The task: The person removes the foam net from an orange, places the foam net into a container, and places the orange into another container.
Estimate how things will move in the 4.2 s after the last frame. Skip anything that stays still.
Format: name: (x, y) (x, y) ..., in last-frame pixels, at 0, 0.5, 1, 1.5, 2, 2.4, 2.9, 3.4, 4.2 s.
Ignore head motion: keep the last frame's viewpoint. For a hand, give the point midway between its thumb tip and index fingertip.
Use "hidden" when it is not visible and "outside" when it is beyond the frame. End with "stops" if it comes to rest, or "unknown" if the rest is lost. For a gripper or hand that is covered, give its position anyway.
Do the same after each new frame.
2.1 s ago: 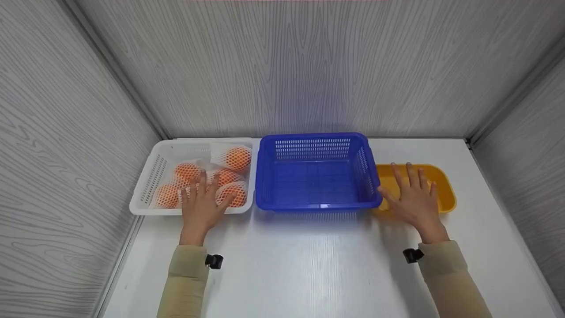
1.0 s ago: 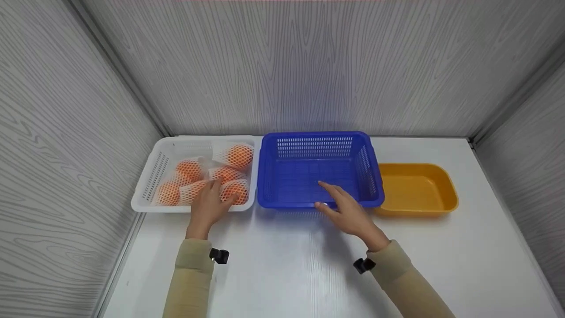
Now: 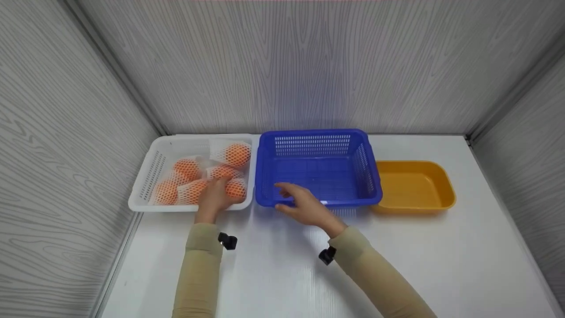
orange: (234, 190) (234, 189) (230, 180) (247, 179) (284, 191) (298, 202) (311, 218) (317, 233) (313, 244)
white foam net: (236, 189) (235, 188) (230, 178) (248, 178) (283, 191) (298, 205) (311, 223) (317, 237) (315, 241)
left hand: (234, 183) (234, 183) (231, 173) (246, 171) (281, 186) (291, 198) (305, 214) (315, 227) (312, 228)
right hand: (272, 192) (266, 196) (269, 198) (277, 194) (298, 190) (305, 196) (318, 214) (325, 227) (323, 226)

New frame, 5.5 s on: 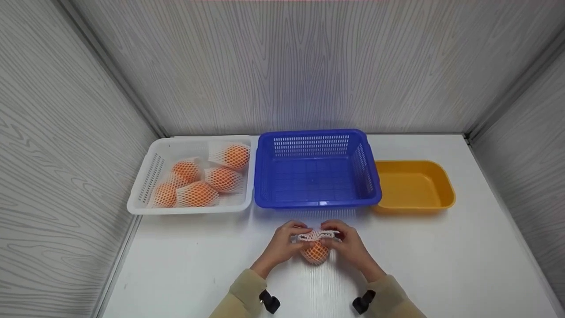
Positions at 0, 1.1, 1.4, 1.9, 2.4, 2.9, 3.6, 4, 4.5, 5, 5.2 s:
white foam net: (315, 245) (314, 247) (313, 247) (313, 245) (313, 246) (313, 244) (314, 241) (316, 234) (327, 224) (349, 206) (365, 193)
right hand: (317, 229) (313, 232) (313, 235) (314, 231) (313, 234) (313, 231) (314, 231) (318, 225) (327, 216) (349, 195) (366, 183)

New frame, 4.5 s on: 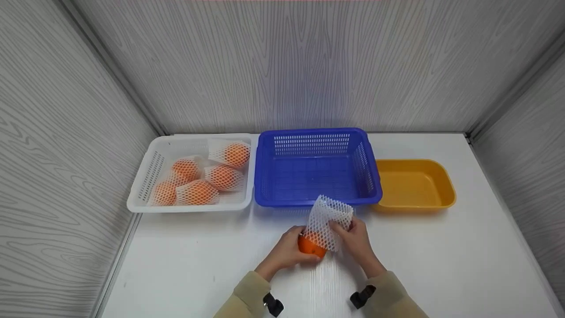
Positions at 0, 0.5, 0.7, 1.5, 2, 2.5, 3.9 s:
orange: (312, 245) (312, 245) (313, 246) (313, 245) (313, 245) (313, 245) (306, 230)
white foam net: (328, 223) (349, 205) (366, 192) (413, 177) (413, 182) (415, 186) (418, 187)
left hand: (311, 238) (312, 241) (312, 241) (312, 240) (313, 240) (313, 240) (305, 224)
right hand: (327, 214) (350, 194) (367, 182) (417, 164) (415, 175) (421, 176) (381, 178)

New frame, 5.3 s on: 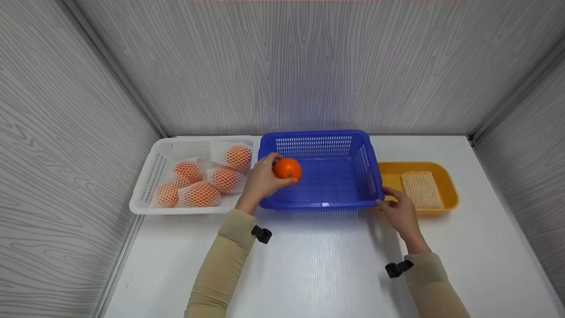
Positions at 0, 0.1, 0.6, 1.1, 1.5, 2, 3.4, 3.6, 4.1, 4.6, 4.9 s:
left hand: (286, 164) (287, 161) (285, 154) (284, 158) (289, 163) (287, 169) (282, 162) (283, 162) (270, 166) (243, 172) (228, 176)
right hand: (374, 189) (374, 190) (374, 190) (374, 189) (374, 190) (374, 189) (375, 189) (376, 189) (367, 189) (332, 203) (315, 210)

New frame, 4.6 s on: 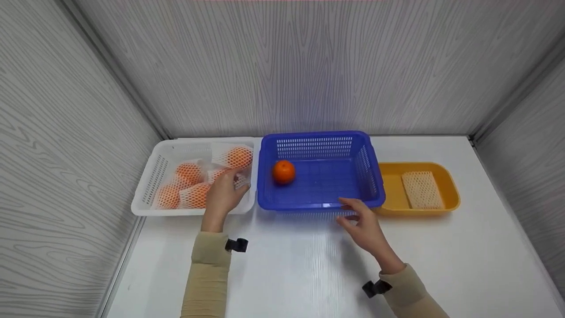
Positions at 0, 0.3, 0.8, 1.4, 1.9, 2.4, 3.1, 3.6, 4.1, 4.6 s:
orange: (200, 195) (200, 195) (200, 195) (200, 195) (205, 196) (205, 194) (200, 191) (206, 181) (236, 178) (277, 192)
white foam net: (196, 196) (196, 196) (196, 196) (196, 196) (207, 196) (207, 195) (203, 191) (210, 181) (239, 177) (279, 190)
left hand: (244, 173) (229, 177) (211, 179) (204, 175) (204, 183) (205, 186) (200, 181) (207, 173) (236, 171) (270, 184)
right hand: (333, 204) (316, 211) (287, 216) (266, 217) (257, 215) (253, 216) (257, 212) (269, 209) (276, 205) (288, 192)

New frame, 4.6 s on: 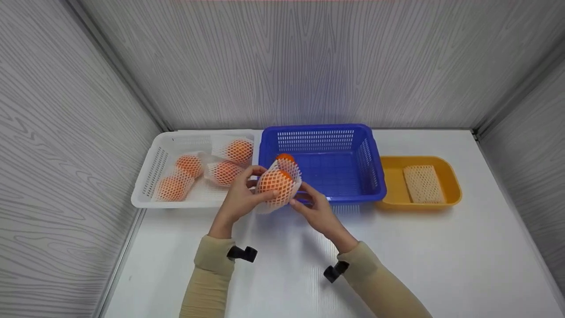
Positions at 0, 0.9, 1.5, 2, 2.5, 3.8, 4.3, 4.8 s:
orange: (277, 186) (309, 214) (318, 233) (319, 237) (317, 239) stops
white foam net: (278, 185) (309, 214) (318, 234) (319, 239) (317, 238) (321, 239) (319, 240) (320, 234)
left hand: (270, 177) (301, 209) (311, 227) stops
right hand: (288, 185) (312, 206) (321, 224) stops

